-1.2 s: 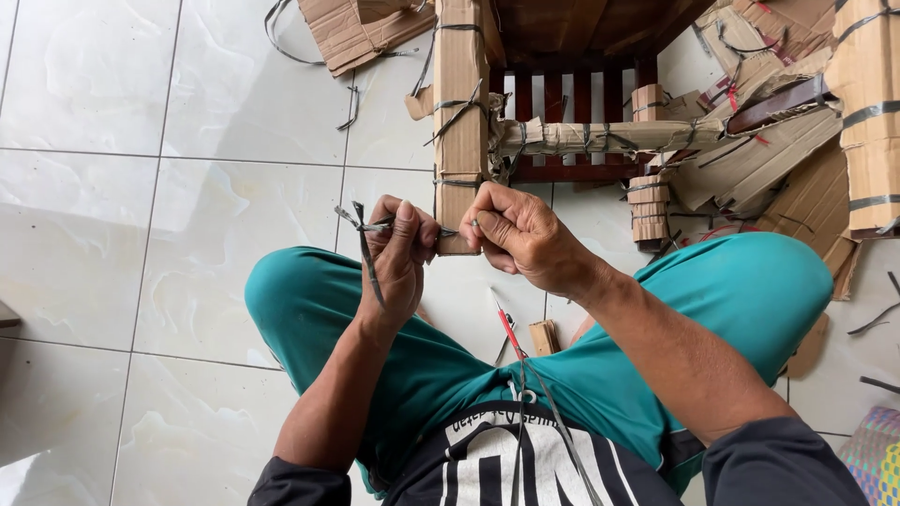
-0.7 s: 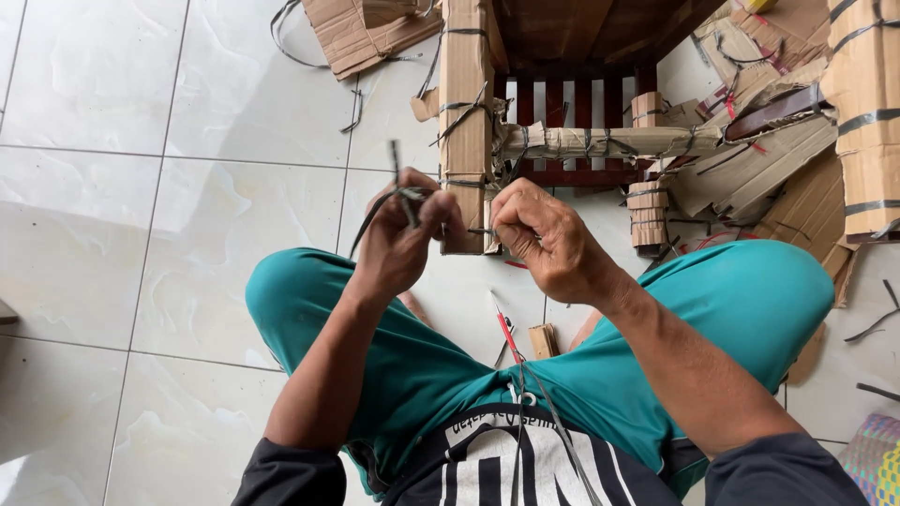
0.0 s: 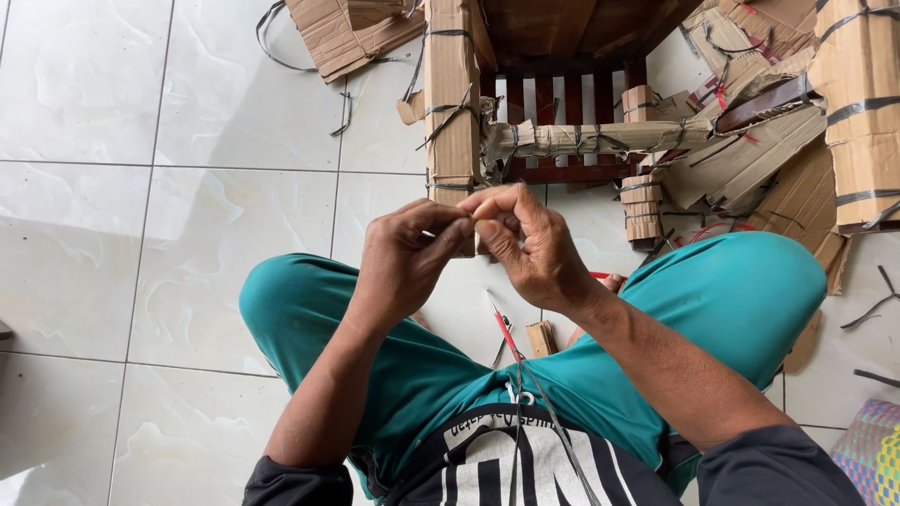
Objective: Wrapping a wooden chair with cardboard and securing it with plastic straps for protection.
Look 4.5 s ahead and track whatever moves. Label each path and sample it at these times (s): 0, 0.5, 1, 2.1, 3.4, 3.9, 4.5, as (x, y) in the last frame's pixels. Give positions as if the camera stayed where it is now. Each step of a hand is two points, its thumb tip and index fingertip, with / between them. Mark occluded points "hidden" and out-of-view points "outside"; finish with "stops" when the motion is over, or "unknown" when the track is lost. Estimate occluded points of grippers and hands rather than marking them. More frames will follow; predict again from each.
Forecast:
black plastic strap with frayed end: (471, 218) (453, 209) (454, 231) (460, 228) (457, 230) (456, 195) (438, 211)
red utility knife: (502, 325) (502, 325) (502, 325) (502, 325) (502, 325) (526, 312) (573, 232)
left hand: (470, 224)/(474, 219) (445, 216)/(427, 173) (439, 231)/(440, 216) (416, 237)/(422, 250) (482, 228)/(476, 232) (462, 214)/(459, 188) (412, 179)/(424, 187)
right hand: (482, 222)/(476, 222) (456, 227)/(450, 216) (459, 225)/(457, 232) (493, 209)/(502, 225) (507, 324)/(536, 326) (531, 330)/(537, 316) (603, 248)/(586, 224)

